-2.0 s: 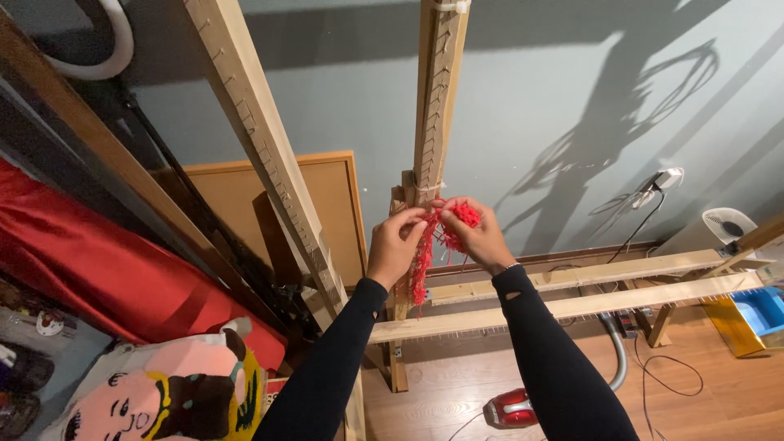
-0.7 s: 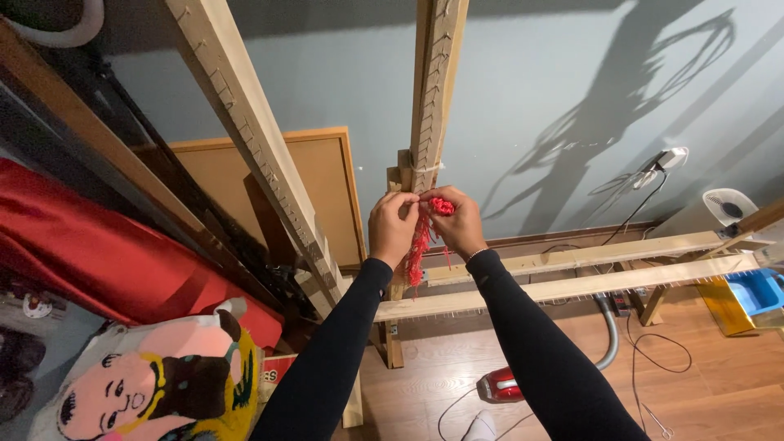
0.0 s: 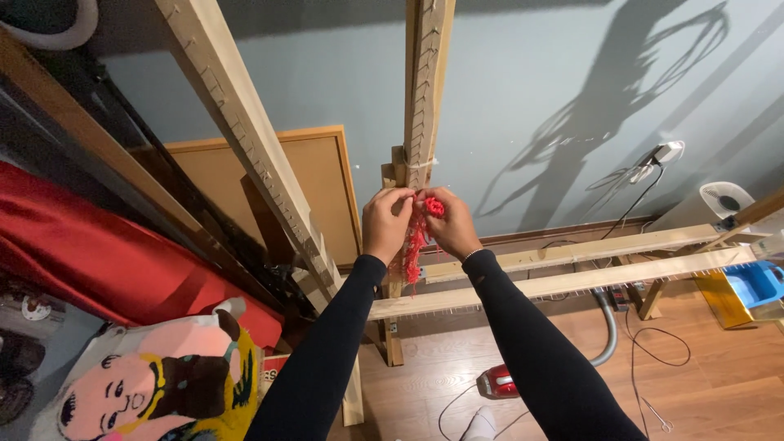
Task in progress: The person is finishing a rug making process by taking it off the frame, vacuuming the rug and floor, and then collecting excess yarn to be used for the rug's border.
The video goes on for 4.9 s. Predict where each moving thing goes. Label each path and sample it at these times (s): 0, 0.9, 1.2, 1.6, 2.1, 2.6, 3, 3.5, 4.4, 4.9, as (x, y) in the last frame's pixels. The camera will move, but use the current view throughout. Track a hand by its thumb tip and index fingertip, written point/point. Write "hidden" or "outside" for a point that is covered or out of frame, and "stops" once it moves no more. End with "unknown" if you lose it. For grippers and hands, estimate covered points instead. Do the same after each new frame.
bundle of red yarn: (432, 208) (436, 213) (465, 215) (483, 226) (448, 218) (447, 218) (445, 218) stops
left hand: (410, 198)/(409, 193) (406, 205)/(405, 202) (405, 215)/(404, 197) (416, 204)/(411, 199) (423, 209)/(420, 206) (424, 209)/(420, 204) (422, 208)/(420, 203) (420, 208)/(418, 206) stops
right hand: (423, 206)/(421, 200) (420, 212)/(421, 208) (468, 198)/(469, 198) (484, 198)/(481, 195) (430, 212)/(430, 205) (431, 210)/(430, 207) (429, 208)/(427, 204) (428, 210)/(427, 208) stops

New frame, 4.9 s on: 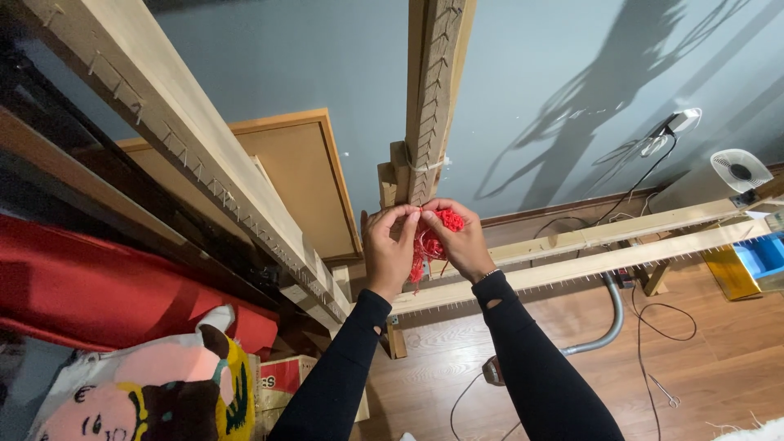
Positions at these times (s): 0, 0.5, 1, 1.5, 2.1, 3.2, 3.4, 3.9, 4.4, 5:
bundle of red yarn: (445, 225) (443, 233) (459, 228) (444, 218) (448, 218) (445, 220) (445, 220) (473, 221) (441, 223) (442, 221)
right hand: (427, 214)/(423, 211) (431, 219)/(427, 213) (441, 221)/(439, 215) (423, 211)/(427, 205) (428, 209)/(433, 205) (425, 215)/(430, 206) (428, 215)/(431, 207) (465, 205)/(463, 196) (426, 218)/(426, 205) (426, 216)/(426, 206)

